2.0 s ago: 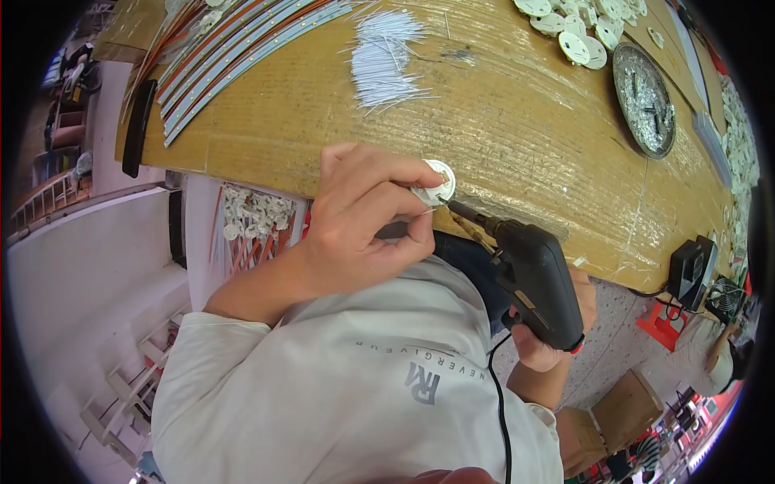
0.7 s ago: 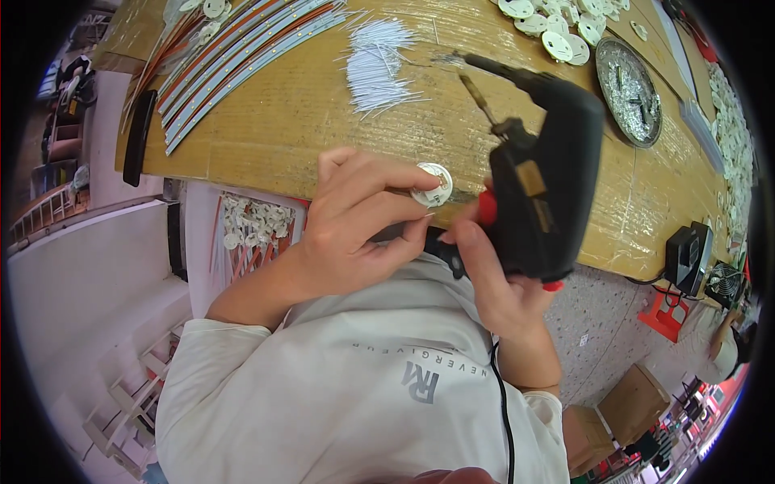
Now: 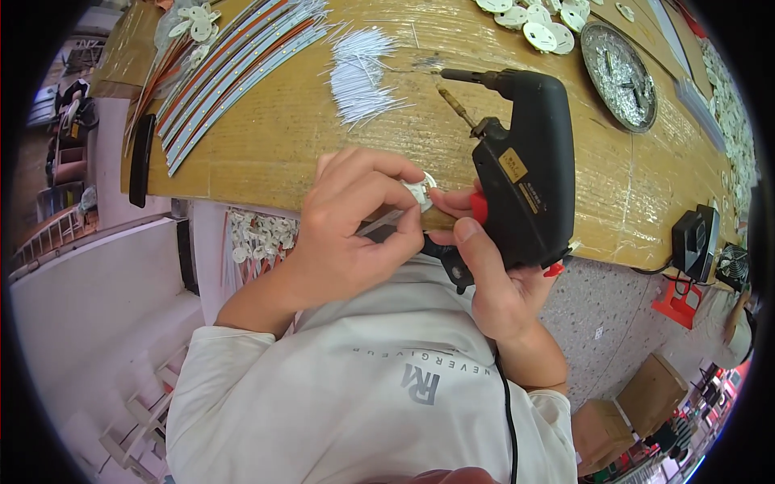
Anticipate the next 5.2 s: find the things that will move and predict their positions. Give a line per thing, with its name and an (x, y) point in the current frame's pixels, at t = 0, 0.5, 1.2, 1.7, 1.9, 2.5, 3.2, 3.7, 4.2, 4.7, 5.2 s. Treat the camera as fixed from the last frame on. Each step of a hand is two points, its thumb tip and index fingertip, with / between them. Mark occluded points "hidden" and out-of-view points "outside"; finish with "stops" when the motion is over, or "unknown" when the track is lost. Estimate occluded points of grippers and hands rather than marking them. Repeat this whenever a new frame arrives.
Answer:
black soldering gun: (528, 163) (594, 177) (582, 171) (574, 171) (576, 172) (578, 173) (579, 175) (574, 222) (513, 253) stops
LED strip with wire lead: (379, 224) (389, 217) (397, 208) hidden hidden hidden (385, 258) (378, 260) stops
left hand: (406, 212)/(411, 204) (406, 204)/(410, 200) (401, 197)/(408, 189) (393, 195)/(402, 189) (396, 194)/(402, 186) (392, 191)/(396, 182) (397, 190)/(399, 183) (392, 191)/(395, 187) (403, 194)/(404, 190) (402, 197)/(406, 191) unknown
right hand: (471, 224)/(479, 177) (538, 221)/(535, 171) (532, 229)/(526, 172) (528, 230)/(521, 177) (530, 229)/(524, 175) (531, 226)/(528, 176) (533, 224)/(533, 175) (536, 289)/(526, 229) (493, 311)/(493, 303) (488, 311)/(492, 307) (487, 314)/(491, 307)

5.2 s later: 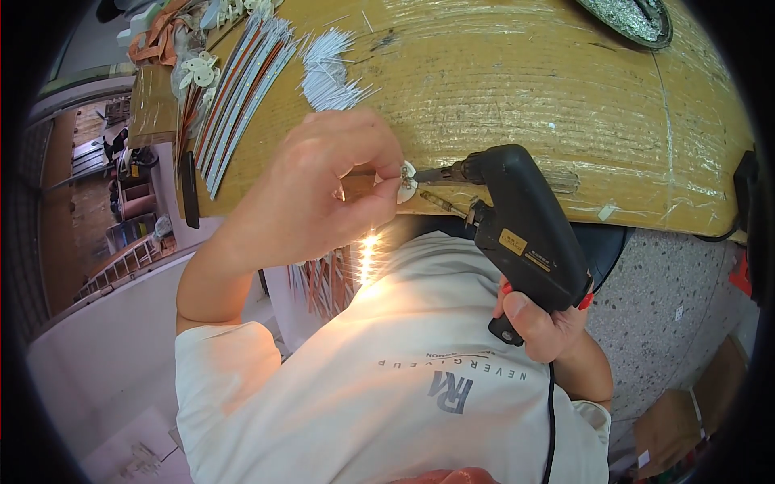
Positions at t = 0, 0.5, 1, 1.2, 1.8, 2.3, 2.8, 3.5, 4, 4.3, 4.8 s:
black soldering gun: (529, 230) (528, 229) (551, 222) (557, 220) (610, 190) (628, 79) (402, 154) (581, 56) (653, 51) (637, 62) (638, 63)
round white plastic base: (404, 182) (404, 183) (405, 183) (406, 183) (398, 186) (255, 249) (331, 248) (301, 266) hidden hidden hidden
LED strip with wire lead: (366, 255) (367, 255) (365, 255) (360, 256) (359, 249) (230, 272) (292, 264) (297, 306) hidden hidden hidden
right hand: (510, 303)/(515, 295) (512, 299)/(512, 290) (530, 298)/(521, 256) (532, 297)/(523, 259) (569, 277)/(555, 224) (617, 186)/(567, 120) (383, 256)/(370, 201) (598, 143)/(508, 93) (657, 120)/(586, 62) (626, 125)/(583, 72) (620, 124)/(578, 77)

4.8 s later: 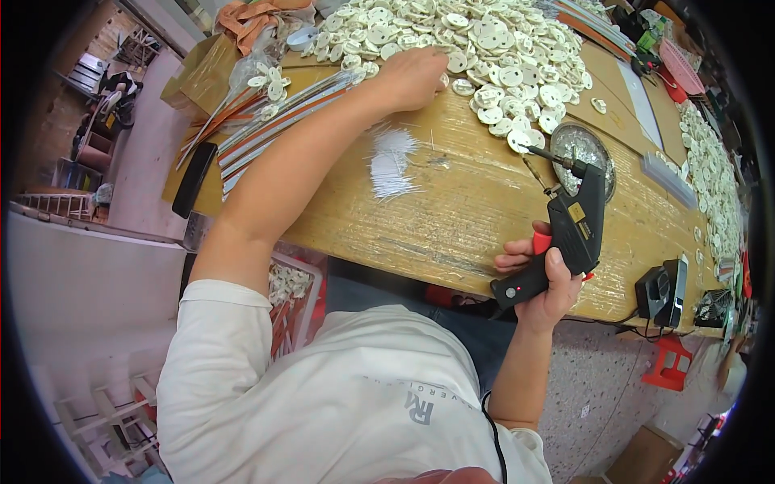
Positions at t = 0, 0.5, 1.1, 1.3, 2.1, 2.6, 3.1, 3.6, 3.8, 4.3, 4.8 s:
black soldering gun: (579, 218) (579, 223) (577, 222) (576, 222) (522, 274) (507, 280) (508, 277) (532, 274) (532, 275) (538, 265) (498, 239)
round white plastic base: (442, 80) (421, 242) (418, 237) (418, 237) (418, 237) (418, 237) (418, 237) (418, 237) (418, 237) (418, 237) (421, 246)
left hand: (443, 86)/(439, 73) (411, 252)/(424, 244) (425, 192)/(423, 187) (429, 177)/(428, 173) (402, 240)/(401, 236) (401, 243)/(400, 238) (402, 242)/(401, 237) (401, 242)/(401, 237) (400, 242)/(401, 237) (402, 240)/(402, 233) (399, 249)/(402, 242)
right hand: (558, 249)/(541, 220) (555, 257)/(540, 224) (553, 255)/(538, 224) (553, 255)/(538, 224) (497, 316)/(507, 286) (489, 311)/(497, 309) (488, 310)/(496, 305) (508, 313)/(513, 292) (506, 323)/(525, 275) (507, 314)/(516, 272) (462, 289)/(463, 243)

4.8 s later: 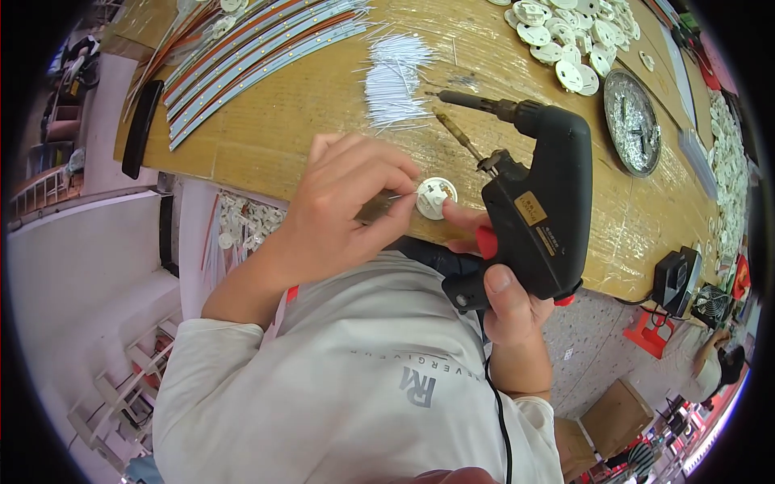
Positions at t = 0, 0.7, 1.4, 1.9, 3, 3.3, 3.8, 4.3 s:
black soldering gun: (544, 203) (563, 200) (548, 197) (565, 203) (583, 209) stops
round white plastic base: (436, 198) (427, 207) (428, 205) (424, 211) (426, 215) (426, 217) stops
left hand: (403, 198)/(407, 191) (425, 192)/(430, 183) (408, 189)/(409, 187) (416, 203)/(416, 198) (417, 208)/(418, 203) (419, 209)/(415, 208) (416, 212)/(407, 208) (420, 215)/(415, 204)
right hand: (494, 271)/(491, 195) (507, 271)/(483, 183) (505, 260)/(485, 194) (527, 265)/(506, 201) (547, 261)/(521, 207) stops

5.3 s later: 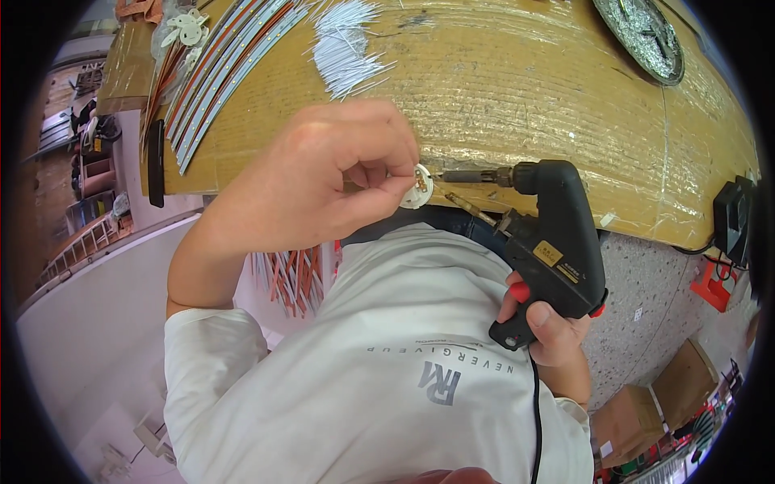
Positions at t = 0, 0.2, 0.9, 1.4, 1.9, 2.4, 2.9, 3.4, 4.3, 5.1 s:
black soldering gun: (556, 242) (550, 240) (548, 238) (553, 240) (582, 234) (608, 158) (555, 109) (615, 98) (619, 158) (549, 169)
round white plastic base: (415, 186) (415, 186) (415, 187) (415, 186) (416, 187) (431, 155) (422, 156) stops
LED strip with wire lead: hidden hidden hidden hidden hidden hidden hidden (206, 126) (431, 220) (391, 233)
left hand: (402, 179)/(398, 179) (403, 179)/(398, 179) (401, 178)/(397, 180) (403, 180)/(399, 180) (404, 179)/(400, 179) (420, 142)/(417, 135) (418, 128)/(418, 119) (276, 36)/(269, 34) (416, 244)/(429, 210) (426, 234)/(428, 225)
right hand: (541, 308)/(529, 261) (526, 308)/(519, 276) (524, 308)/(518, 265) (529, 309)/(520, 266) (557, 300)/(540, 254) (564, 244)/(521, 165) (522, 178)/(494, 128) (592, 149)/(552, 108) (494, 210)/(527, 131) (459, 228)/(473, 190)

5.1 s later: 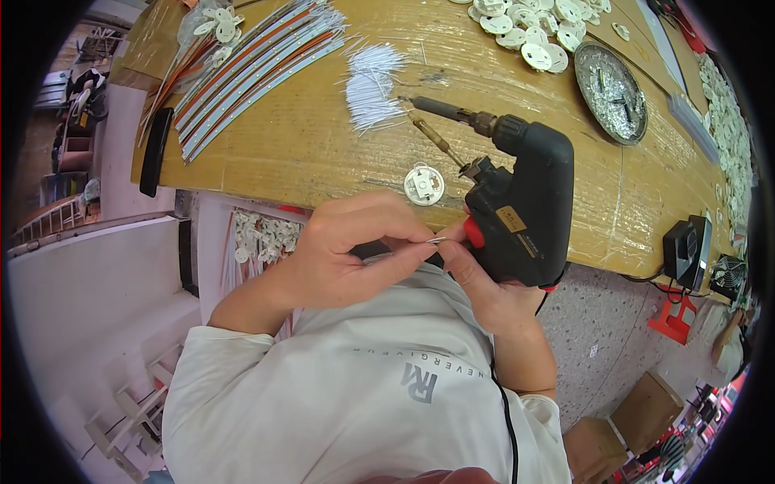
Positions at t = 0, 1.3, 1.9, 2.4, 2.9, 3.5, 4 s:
black soldering gun: (523, 208) (524, 274) (524, 277) (549, 274) (561, 271) (574, 233) (560, 188)
LED strip with wire lead: (394, 249) (391, 227) (390, 227) (391, 227) (390, 224) stops
left hand: (423, 252)/(428, 244) (411, 208)/(409, 209) (411, 208)/(409, 209) (409, 210)/(411, 210) (409, 210)/(409, 209) (413, 207)/(410, 207) (415, 204)/(415, 202)
right hand: (448, 250)/(463, 220) (510, 303)/(516, 287) (510, 301)/(513, 287) (518, 303)/(521, 288) (516, 311)/(536, 273) (505, 291)/(485, 219) (502, 241)/(497, 180)

